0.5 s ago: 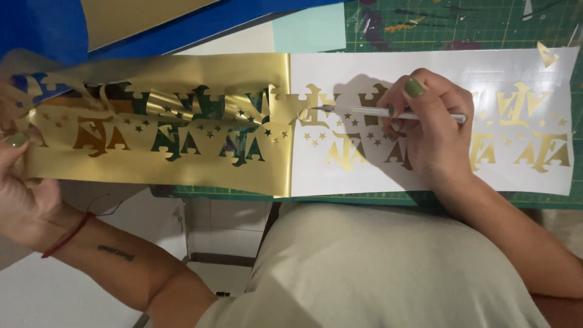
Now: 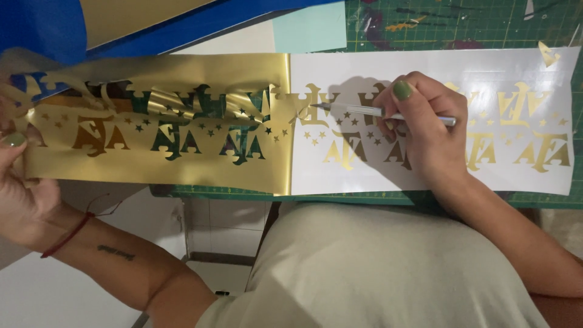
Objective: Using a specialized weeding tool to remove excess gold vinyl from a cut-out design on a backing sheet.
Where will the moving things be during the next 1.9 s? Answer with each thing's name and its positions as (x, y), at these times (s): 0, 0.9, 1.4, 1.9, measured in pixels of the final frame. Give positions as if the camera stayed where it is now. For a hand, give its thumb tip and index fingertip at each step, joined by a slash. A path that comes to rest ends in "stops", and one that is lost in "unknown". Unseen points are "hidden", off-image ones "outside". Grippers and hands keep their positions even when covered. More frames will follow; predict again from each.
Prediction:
silver craft knife: (383, 113) (385, 113) (365, 120) (367, 121)
left hand: (27, 142)/(6, 128) (21, 146)/(7, 122) (18, 139)/outside (14, 140)/outside
right hand: (399, 85)/(391, 117) (404, 83)/(393, 117) (376, 105)/(371, 124) (381, 100)/(376, 124)

